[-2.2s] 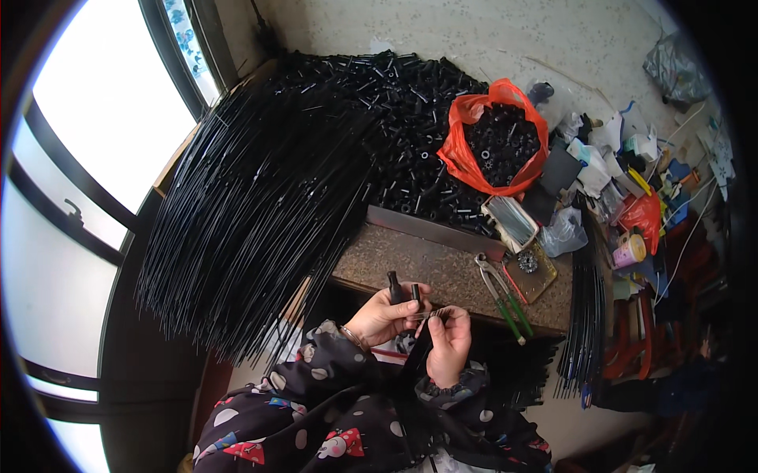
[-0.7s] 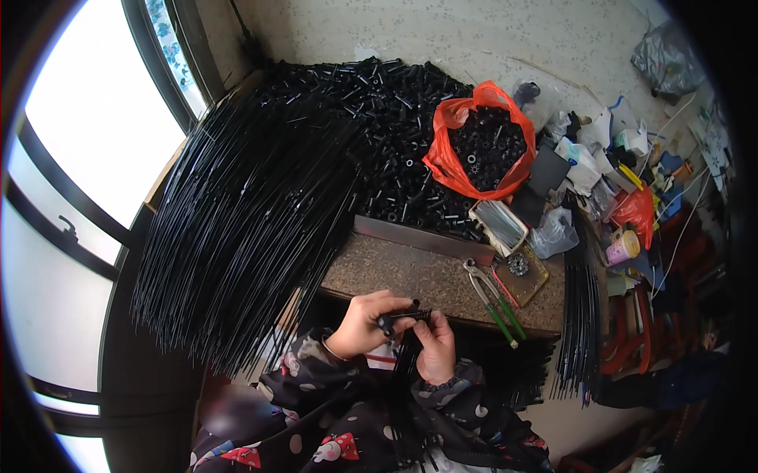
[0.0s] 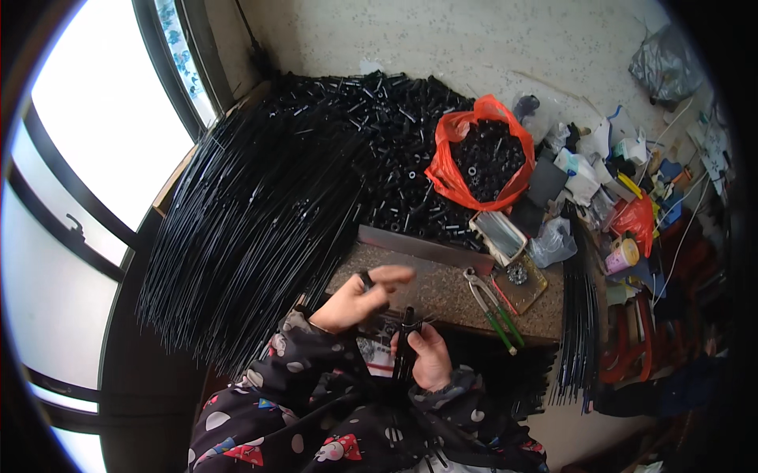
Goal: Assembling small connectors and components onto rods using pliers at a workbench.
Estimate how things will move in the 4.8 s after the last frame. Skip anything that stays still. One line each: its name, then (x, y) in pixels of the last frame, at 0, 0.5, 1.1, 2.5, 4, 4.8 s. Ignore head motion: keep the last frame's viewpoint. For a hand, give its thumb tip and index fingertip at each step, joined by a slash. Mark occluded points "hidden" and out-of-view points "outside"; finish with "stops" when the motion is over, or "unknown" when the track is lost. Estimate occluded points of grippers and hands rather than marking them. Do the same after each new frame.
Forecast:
bundle of thin black rods: (402, 355) (404, 360) (406, 354) (408, 364) (397, 340) (398, 327)
long black plastic sleeve connector: (366, 280) (414, 291) (416, 295) (429, 314) (421, 317) (412, 295)
short black plastic tube connector: (409, 318) (414, 321) hidden (424, 333) hidden hidden
left hand: (398, 301)/(412, 282) (415, 303)/(420, 292) (421, 310)/(406, 299) (411, 340)/(423, 318) (415, 349)/(413, 326) (415, 338)/(415, 304)
right hand: (411, 336)/(401, 333) (415, 336)/(411, 335) (416, 332)/(410, 328) (427, 344)/(419, 330) (416, 345)/(419, 333) (411, 328)/(428, 322)

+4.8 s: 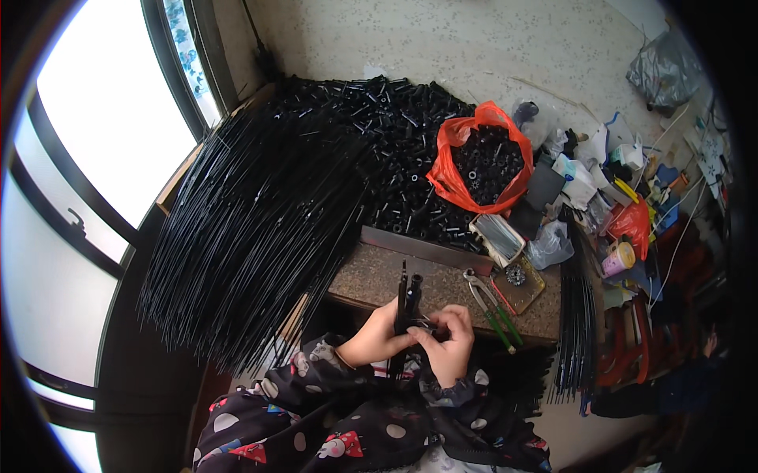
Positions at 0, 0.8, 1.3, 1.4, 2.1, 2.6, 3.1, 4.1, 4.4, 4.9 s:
bundle of thin black rods: (400, 325) (410, 315) (408, 313) (407, 313) (394, 314) (444, 365) (414, 303) (351, 282) (385, 283) (379, 282)
green-handled pliers: (490, 307) (490, 307) (490, 307) (490, 307) (490, 307) (490, 307) (469, 317) (450, 338) (431, 345) (438, 339)
long black plastic sleeve connector: (415, 293) (417, 293) (416, 291) (413, 289) (403, 299) (457, 351) (427, 291) (364, 264) (405, 271) (400, 265)
left hand: (417, 336)/(417, 302) (425, 335)/(421, 316) (423, 333)/(417, 301) (420, 330)/(413, 301) (415, 335)/(420, 318) (445, 357)/(444, 322) (445, 333)/(444, 288) (405, 344)/(395, 255) (424, 362)/(427, 276) (421, 350)/(416, 278)
right hand: (413, 325)/(429, 320) (431, 331)/(431, 326) (415, 329)/(425, 323) (413, 327)/(420, 325) (407, 326)/(424, 315) (455, 345)/(445, 351) (472, 346)/(472, 339) (456, 354)/(476, 320) (422, 386)/(425, 354) (444, 362)/(464, 324)

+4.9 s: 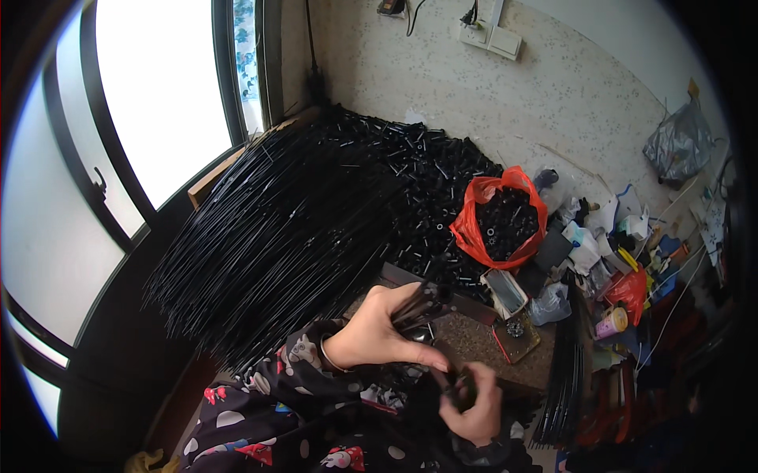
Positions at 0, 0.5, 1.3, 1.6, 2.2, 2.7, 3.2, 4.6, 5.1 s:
bundle of thin black rods: (412, 312) (401, 307) (394, 309) (404, 311) (389, 318) (384, 315) (375, 308) (402, 312) (401, 313)
green-handled pliers: (444, 372) (454, 361) (437, 371) (439, 370) (460, 364) (453, 363) (458, 344) (432, 375) (439, 373)
long black plastic sleeve connector: (432, 300) (420, 294) (407, 295) (417, 298) (404, 306) (395, 294) (389, 291) (422, 300) (424, 304)
left hand: (439, 373)/(442, 313) (434, 368)/(437, 307) (439, 352)/(439, 311) (435, 347)/(431, 306) (399, 356)/(413, 336) (394, 345)/(412, 334) (404, 331)/(401, 310) (439, 373)/(428, 324) (433, 373)/(426, 321)
right hand: (446, 393)/(469, 361) (478, 370)/(496, 347) (425, 389)/(430, 382) (431, 403)/(435, 388) (488, 399)/(491, 386) (472, 402)/(477, 395) (497, 383)/(498, 365) (422, 415)/(419, 395) (444, 395)/(457, 361)

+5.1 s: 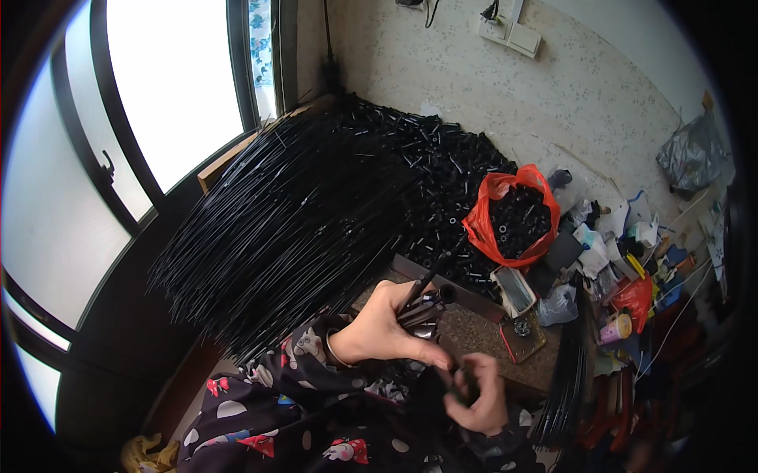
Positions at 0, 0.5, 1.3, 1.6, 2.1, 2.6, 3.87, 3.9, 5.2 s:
bundle of thin black rods: (416, 307) (419, 308) (420, 316) (423, 311) (423, 325) (471, 350) (430, 314) (433, 314) (420, 312)
green-handled pliers: (448, 369) (448, 381) (523, 311) (513, 306) (519, 304) (553, 339) (457, 384) (459, 385) (453, 373)
long black plastic sleeve connector: (439, 299) (442, 299) (431, 313) (434, 308) (434, 325) (488, 344) (446, 305) (448, 304) (434, 299)
left hand: (445, 370)/(440, 316) (455, 359)/(440, 324) (460, 354)/(462, 316) (460, 347)/(463, 315) (455, 360)/(454, 336) (495, 387)/(502, 336) (462, 351)/(452, 329) (462, 350)/(451, 329) (466, 349)/(458, 330)
right hand: (451, 392)/(466, 358) (449, 408)/(432, 371) (526, 333)/(533, 327) (520, 332)/(525, 324) (524, 330)/(531, 322) (482, 372)/(500, 356) (461, 413)/(447, 387) (463, 413)/(450, 389) (447, 398)/(450, 376)

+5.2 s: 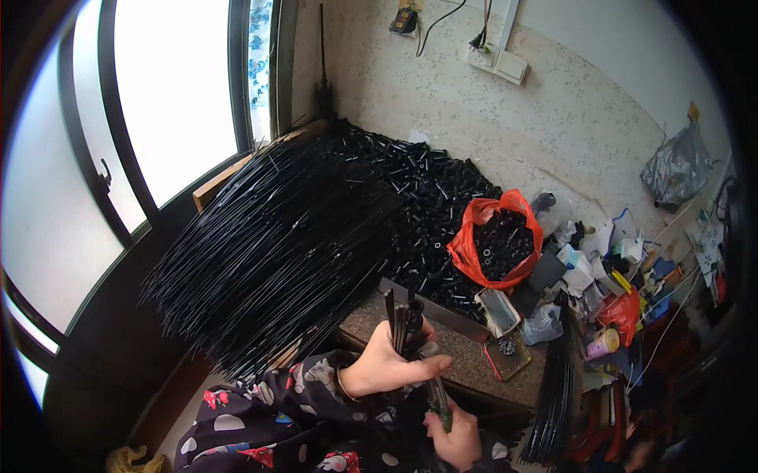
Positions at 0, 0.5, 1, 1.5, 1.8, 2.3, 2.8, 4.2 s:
bundle of thin black rods: (400, 329) (311, 285) (479, 404) (465, 377) (478, 385) (505, 365) (449, 363) (458, 382)
green-handled pliers: (436, 388) (470, 366) (475, 354) stops
long black plastic sleeve connector: (413, 317) (300, 261) hidden hidden hidden hidden hidden hidden
small black plastic ring cap: hidden hidden hidden hidden hidden hidden (478, 321) (474, 356)
left hand: (446, 362)/(437, 346) (348, 311)/(339, 315) (373, 360)/(382, 365) (462, 374)/(468, 360) (471, 386)/(462, 374) (495, 266)/(498, 263) (468, 316)/(476, 309) (461, 365)/(461, 357)
right hand: (430, 411)/(433, 391) (469, 385)/(487, 374) (626, 423)/(619, 395) (473, 379)/(476, 370) (484, 381)/(481, 374) (513, 352)/(513, 345) (481, 346)/(476, 339) (473, 365)/(480, 350)

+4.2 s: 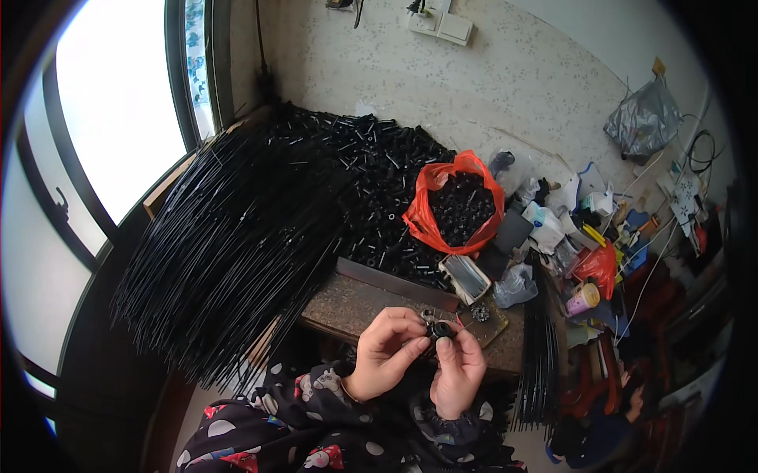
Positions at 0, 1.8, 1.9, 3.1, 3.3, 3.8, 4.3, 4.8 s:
bundle of thin black rods: (426, 361) (375, 349) (382, 349) (348, 324) (359, 328) (362, 328) (371, 331) (381, 331)
green-handled pliers: (429, 317) (444, 336) (447, 337) (419, 347) (408, 382) (407, 376) (409, 372) (398, 376)
small black plastic ring cap: (441, 331) (375, 333) (384, 337) (349, 311) (362, 317) (365, 315) (373, 319) (382, 321)
left hand: (427, 342)/(425, 334) (386, 343)/(382, 341) (399, 351)/(395, 348) (377, 310)/(386, 294) (393, 333)/(395, 304) (404, 360)/(395, 304) (415, 352)/(407, 313) (417, 327)/(409, 307)
right hand: (441, 341)/(447, 324) (451, 363)/(459, 346) (454, 368)/(460, 353) (426, 376)/(432, 347) (409, 412)/(402, 407) (403, 417)/(398, 400) (407, 404)/(395, 377) (396, 397)/(394, 393)

